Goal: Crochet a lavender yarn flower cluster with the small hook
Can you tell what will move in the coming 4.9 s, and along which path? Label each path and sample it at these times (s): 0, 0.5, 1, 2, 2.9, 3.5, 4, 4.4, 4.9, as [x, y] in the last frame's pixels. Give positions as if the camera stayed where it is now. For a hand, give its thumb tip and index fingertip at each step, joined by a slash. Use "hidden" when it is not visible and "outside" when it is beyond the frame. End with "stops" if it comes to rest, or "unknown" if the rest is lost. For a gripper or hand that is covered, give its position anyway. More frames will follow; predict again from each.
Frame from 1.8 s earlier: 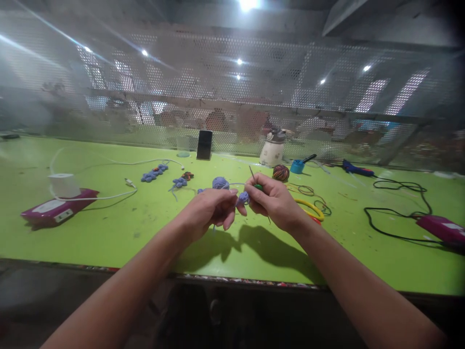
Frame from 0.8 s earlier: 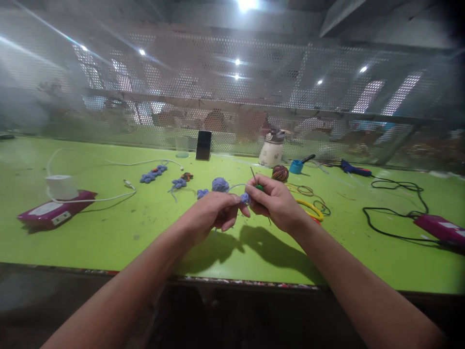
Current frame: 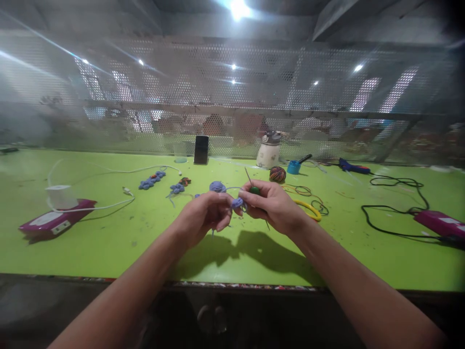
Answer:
lavender crochet flower piece: [238, 203] [239, 198] [233, 191] [234, 196] [237, 195] [232, 195] [231, 198] [230, 205] [234, 207]
left hand: [228, 198]/[238, 213] [239, 203]/[242, 211] [234, 197]/[233, 205] [231, 201]/[238, 204] [229, 195]/[236, 207] [237, 199]/[233, 205] [236, 198]/[232, 204] [237, 202]/[233, 205] [237, 205]/[236, 207]
right hand: [238, 193]/[245, 200] [238, 192]/[245, 199] [239, 191]/[245, 199] [239, 195]/[242, 200] [240, 191]/[239, 193] [240, 187]/[239, 195] [236, 191]/[241, 202] [240, 194]/[248, 198] [242, 193]/[249, 196]

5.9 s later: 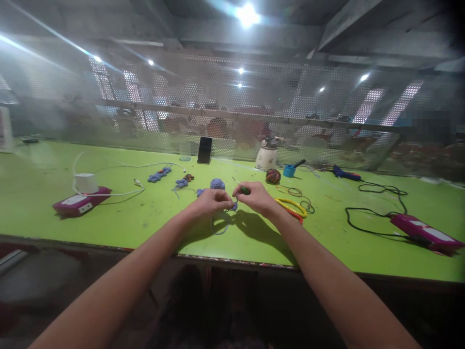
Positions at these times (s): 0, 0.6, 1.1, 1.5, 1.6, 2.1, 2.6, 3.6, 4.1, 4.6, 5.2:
green-handled crochet hook: [246, 191] [247, 188] [243, 197] [240, 194] [239, 194] [235, 186] [231, 179] [237, 189] [236, 193] [251, 182] [231, 193]
lavender crochet flower piece: [234, 206] [237, 199] [230, 206] [233, 209] [231, 208] [221, 199] [217, 190] [231, 206] [228, 201] [227, 199] [234, 193]
lavender yarn ball: [217, 185] [217, 185] [217, 185] [217, 185] [217, 185] [217, 185] [217, 185] [217, 185] [217, 185] [218, 186] [210, 172]
left hand: [237, 205]/[231, 207] [217, 179]/[215, 178] [233, 182]/[233, 182] [236, 203]/[237, 202] [233, 201]/[234, 202] [219, 183]/[221, 185] [217, 177]/[217, 178] [211, 176]/[211, 178] [213, 171]/[213, 172] [224, 184]/[223, 182] [218, 172]/[216, 172]
right hand: [237, 197]/[233, 196] [233, 188]/[239, 198] [229, 187]/[231, 200] stops

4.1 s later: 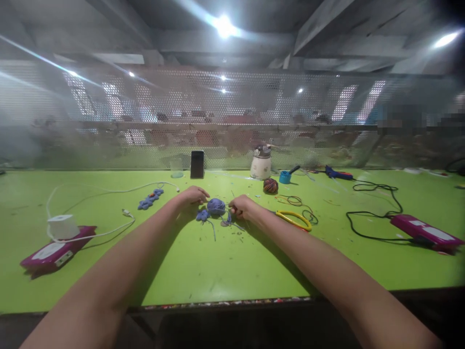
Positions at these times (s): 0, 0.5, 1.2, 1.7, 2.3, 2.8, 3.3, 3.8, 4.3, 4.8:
green-handled crochet hook: [235, 209] [250, 197] [231, 211] [251, 203] [276, 193] [260, 200] [245, 211] [246, 210] [252, 207] [262, 198]
lavender crochet flower piece: [228, 220] [227, 218] [235, 213] [243, 208] [263, 197] [248, 198] [238, 207] [231, 212] [226, 220] [226, 223]
lavender yarn ball: [216, 207] [217, 207] [207, 195] [199, 190] [193, 186] [201, 191] stops
left hand: [209, 189]/[209, 189] [222, 202]/[221, 199] [215, 192]/[212, 191] unknown
right hand: [223, 197]/[223, 198] [238, 199]/[239, 198] [224, 217]/[224, 212] [240, 208]/[245, 212] [261, 197]/[265, 201] [246, 201]/[251, 204] [240, 214]/[238, 210] [236, 220]/[233, 211] [241, 212]/[244, 214] [249, 205]/[251, 204]

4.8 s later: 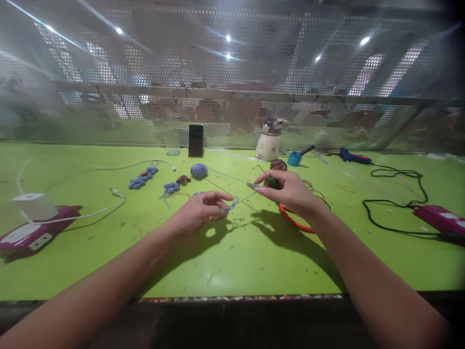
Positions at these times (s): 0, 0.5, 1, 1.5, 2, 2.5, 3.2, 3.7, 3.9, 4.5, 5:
green-handled crochet hook: [271, 181] [291, 171] [279, 179] [249, 196] [242, 202] [243, 203] stops
left hand: [227, 215]/[232, 201] [225, 217]/[231, 202] [222, 215]/[225, 199] [229, 204]/[226, 196] [233, 205]/[226, 204] [231, 205]/[220, 203] [232, 202]/[228, 202] [231, 205]/[223, 196] [229, 207]/[222, 201] [231, 204]/[224, 198] [227, 200]/[224, 198]
right hand: [255, 190]/[256, 188] [276, 166]/[280, 174] [267, 177]/[270, 183] [234, 200]/[237, 204] [228, 210]/[234, 213] [232, 211]/[237, 213] [230, 206]/[235, 212] [228, 200]/[236, 207] [229, 201]/[235, 209] [228, 204]/[235, 209] [232, 205]/[236, 210]

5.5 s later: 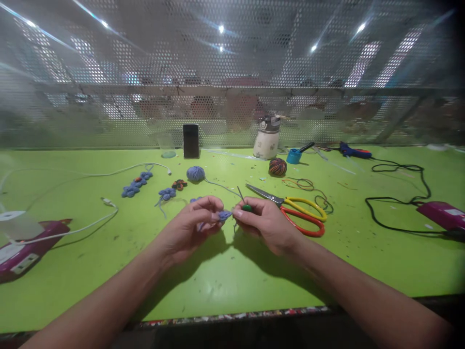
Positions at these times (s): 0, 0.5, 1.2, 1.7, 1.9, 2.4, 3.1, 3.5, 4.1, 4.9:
lavender crochet flower piece: [225, 215] [227, 222] [232, 213] [229, 223] [229, 221] [228, 219] [232, 219] [234, 213] stops
left hand: [223, 219]/[221, 210] [232, 229]/[234, 225] [234, 221]/[236, 215] [233, 229]/[234, 225] [230, 228]/[232, 223] [231, 224]/[232, 219] [233, 222]/[235, 221] [234, 219]/[237, 216] [236, 224]/[238, 218] [232, 230]/[230, 226]
right hand: [229, 212]/[237, 218] [230, 214]/[237, 220] [233, 208]/[241, 212] [231, 213]/[237, 219] [231, 212]/[237, 217] [229, 212]/[236, 218] [226, 212]/[235, 218] [230, 209]/[238, 216] [231, 208]/[239, 217] [234, 203]/[244, 212]

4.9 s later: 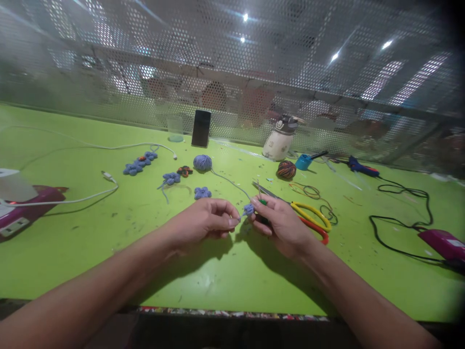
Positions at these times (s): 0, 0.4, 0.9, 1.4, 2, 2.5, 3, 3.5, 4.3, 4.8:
green-handled crochet hook: [263, 202] [265, 200] [267, 199] [262, 203] [257, 206] [259, 205] [259, 204] [261, 207] [267, 209] [270, 210]
left hand: [242, 227]/[239, 222] [242, 227]/[239, 223] [238, 227]/[235, 225] [240, 220]/[250, 221] [247, 222]/[244, 226] [237, 217]/[236, 225] [241, 215]/[239, 223] [243, 214]/[240, 223] [244, 215]/[242, 224] [236, 199]/[247, 224]
right hand: [247, 199]/[254, 210] [249, 197]/[257, 211] [252, 196]/[259, 208] [246, 201]/[253, 212] [242, 204]/[250, 215] [244, 203]/[252, 214] [246, 202]/[249, 210] [242, 215]/[240, 208] [247, 219]/[240, 211] [249, 218]/[244, 215]

